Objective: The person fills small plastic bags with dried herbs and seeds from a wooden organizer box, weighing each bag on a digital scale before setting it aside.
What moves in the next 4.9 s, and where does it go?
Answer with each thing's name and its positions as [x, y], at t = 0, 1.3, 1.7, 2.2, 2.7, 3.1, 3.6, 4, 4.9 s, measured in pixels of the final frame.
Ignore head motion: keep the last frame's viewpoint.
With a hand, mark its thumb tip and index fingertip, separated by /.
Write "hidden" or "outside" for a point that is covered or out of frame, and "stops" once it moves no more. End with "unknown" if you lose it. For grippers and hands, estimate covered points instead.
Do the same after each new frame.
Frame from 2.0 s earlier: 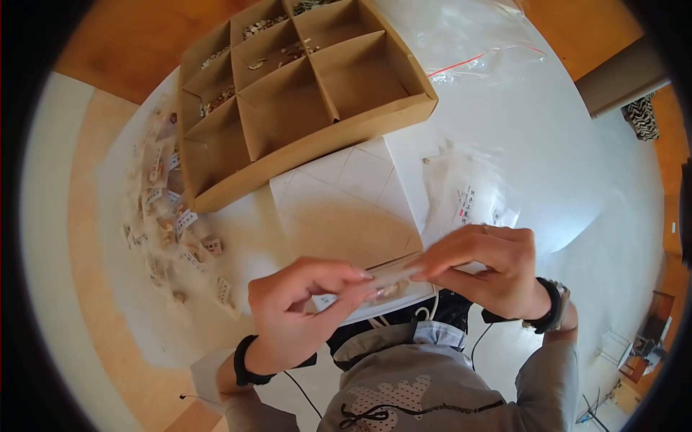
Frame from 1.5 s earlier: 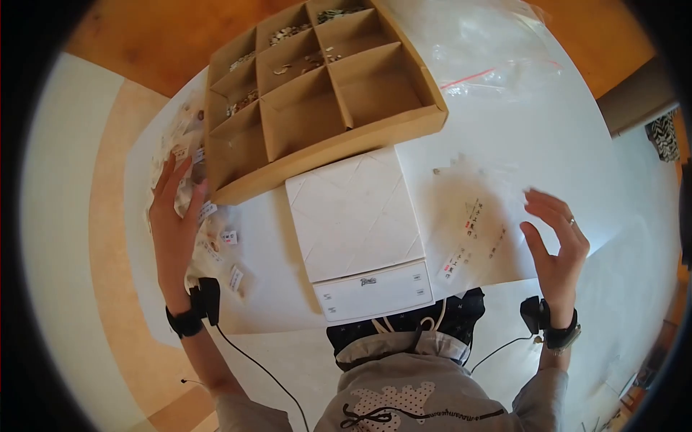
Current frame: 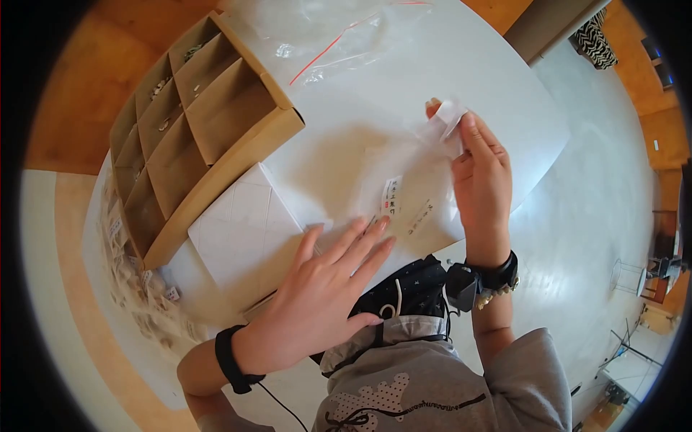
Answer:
small labeled clear plastic bag: [441, 124] [148, 247] [180, 245] [183, 249] [175, 263] [182, 261] [190, 266] [189, 274] [172, 255]
pinch of dried herb slices: hidden hidden hidden [153, 131] [152, 245] [167, 241] [181, 261] [184, 259] [183, 279]
left hand: [374, 319]/[386, 248] [170, 265]/[167, 243] [182, 265]/[195, 249] [181, 260]/[194, 247] [192, 264]/[195, 260] [196, 266]/[197, 264] [178, 261]/[183, 238] [160, 253]/[175, 241] [138, 252]/[156, 227]
right hand: [470, 116]/[445, 108] [117, 213]/[135, 206] [176, 130]/[172, 123] [142, 136]/[145, 129] [143, 242]/[141, 230] [160, 233]/[152, 229] [168, 249]/[166, 250] [170, 245]/[173, 239] [228, 324]/[219, 318]

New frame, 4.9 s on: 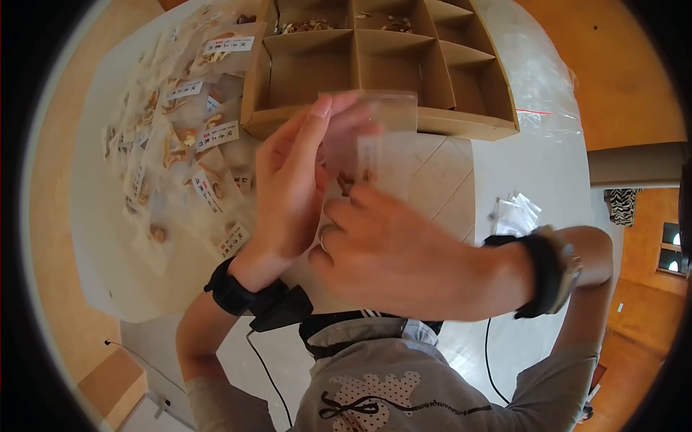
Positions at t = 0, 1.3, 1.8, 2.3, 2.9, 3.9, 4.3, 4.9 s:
small labeled clear plastic bag: [370, 146] [411, 203] [398, 191] [386, 186] [375, 183] [409, 217] [413, 227] [408, 231]
pinch of dried herb slices: [355, 181] [407, 230] [389, 224] [378, 219] [372, 212] [410, 240] [415, 246] [409, 249]
pinch of dried herb slices: hidden hidden hidden hidden [404, 9] [405, 154] [409, 177] [413, 192]
left hand: [321, 98]/[353, 98] [387, 155]/[389, 145] [388, 147]/[395, 146] [366, 142]/[383, 142] [356, 137]/[377, 131] [398, 191]/[404, 160] [406, 208]/[406, 171] [381, 190]/[409, 150]
right hand: [360, 265]/[355, 253] [428, 140]/[415, 126] [502, 247]/[511, 223] [408, 15]/[406, 14] [392, 2]/outside [402, 172]/[391, 154] [411, 189]/[407, 192] [424, 208]/[411, 190]

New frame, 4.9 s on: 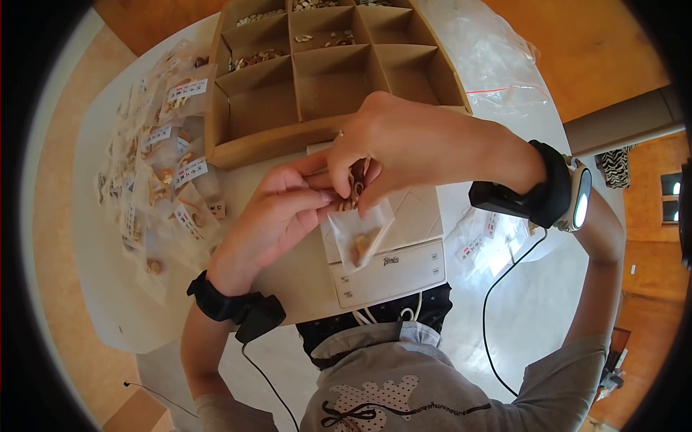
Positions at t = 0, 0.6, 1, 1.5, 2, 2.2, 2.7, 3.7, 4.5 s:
small labeled clear plastic bag: [359, 230] [355, 225] [355, 218] [371, 202] [385, 211] [393, 218] [154, 156] hidden [155, 151]
small labeled clear plastic bag: hidden hidden hidden hidden hidden hidden [517, 219] [514, 184] [329, 192]
pinch of dried herb slices: [353, 192] [348, 220] [349, 216] hidden hidden hidden hidden hidden hidden
left hand: [328, 196]/[353, 155] [321, 185]/[340, 142] [319, 177]/[335, 130] [342, 187]/[339, 141] [347, 208]/[365, 191] [365, 225]/[370, 206] [177, 151]/[169, 120] [516, 214]/[501, 193] [332, 190]/[340, 170]
right hand: [367, 205]/[349, 191] [361, 197]/[342, 189] [360, 190]/[359, 176] [393, 176]/[398, 168] [422, 188]/[413, 183] [429, 207]/[431, 199] [509, 218]/[516, 192] [563, 197]/[506, 194] [373, 25]/[374, 19]

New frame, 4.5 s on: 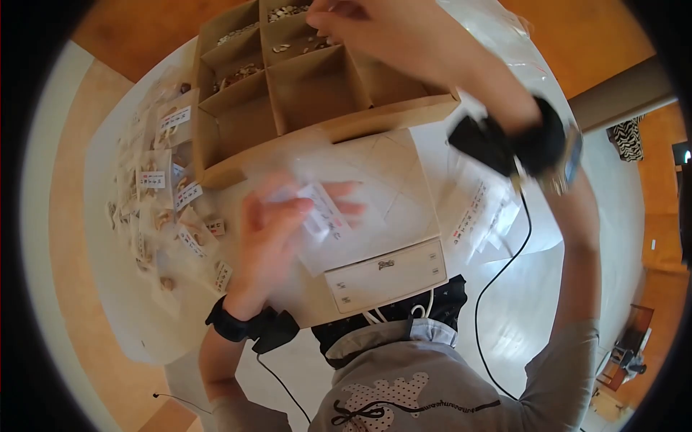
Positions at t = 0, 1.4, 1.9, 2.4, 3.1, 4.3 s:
small labeled clear plastic bag: [308, 205] [306, 190] [309, 198] [315, 202] [303, 209] [321, 192]
pinch of dried herb slices: hidden [286, 87] [305, 136] [309, 174] [305, 210] [326, 212]
left hand: [307, 205]/[315, 183] [320, 192]/[290, 169] [326, 197]/[301, 163] [327, 205]/[316, 168] [256, 163]/[291, 156] [261, 165]/[302, 149]
right hand: [323, 30]/[326, 22] [283, 52]/[278, 59] [311, 142]/[298, 133] [319, 172]/[306, 162] [308, 168]/[296, 159] [324, 30]/[331, 29]

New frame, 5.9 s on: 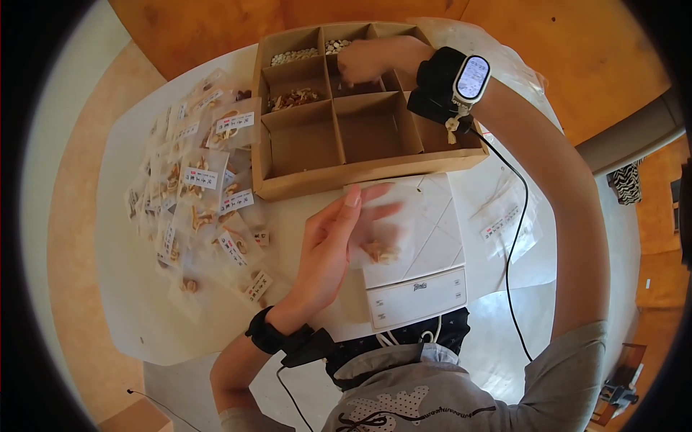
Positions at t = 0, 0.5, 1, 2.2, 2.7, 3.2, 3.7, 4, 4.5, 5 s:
small labeled clear plastic bag: [381, 229] [378, 229] [377, 225] [388, 235] [396, 240] [400, 244] [403, 235] [412, 219] [414, 228] [409, 223]
pinch of dried herb slices: [381, 252] [378, 251] [377, 249] [384, 252] [391, 257] [401, 259] hidden hidden hidden hidden
pinch of dried herb slices: hidden hidden hidden [394, 184] [384, 199] [386, 211] [385, 231] [388, 231] hidden hidden
left hand: [353, 190]/[385, 190] [349, 189]/[383, 186] [349, 190]/[383, 184] [358, 206]/[371, 193] [368, 226]/[380, 214] [364, 219]/[383, 214] [353, 215]/[379, 203] [375, 222]/[395, 180] [370, 224]/[381, 213] [383, 238]/[382, 215]
right hand: [353, 78]/[360, 83] [340, 89]/[345, 87] [346, 101]/[354, 94] [400, 205]/[395, 187] [389, 215]/[379, 200] [393, 227]/[383, 207] [397, 205]/[389, 193] [414, 229]/[416, 207] [426, 205]/[416, 205] [418, 226]/[416, 213]

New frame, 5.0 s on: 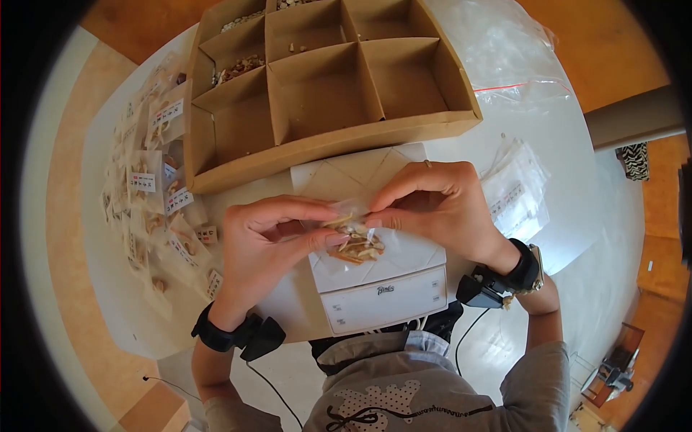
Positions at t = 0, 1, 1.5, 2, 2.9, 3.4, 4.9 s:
small labeled clear plastic bag: [355, 235] [135, 149] hidden hidden [120, 157] stops
small labeled clear plastic bag: hidden [500, 208] [535, 188] [620, 177] [353, 151] [241, 174] [305, 188]
left hand: [334, 242]/[333, 211] [167, 172]/[172, 134] [487, 291]/[511, 231] [503, 273]/[511, 218] [318, 223]/[313, 158] [230, 168]/[241, 142] [309, 218]/[303, 157]
right hand: [381, 225]/[378, 208] [494, 234]/[506, 190] [541, 209]/[522, 219] [628, 204]/[602, 173] [366, 186]/[354, 181] [255, 17]/[265, 21] [292, 62]/[302, 47]

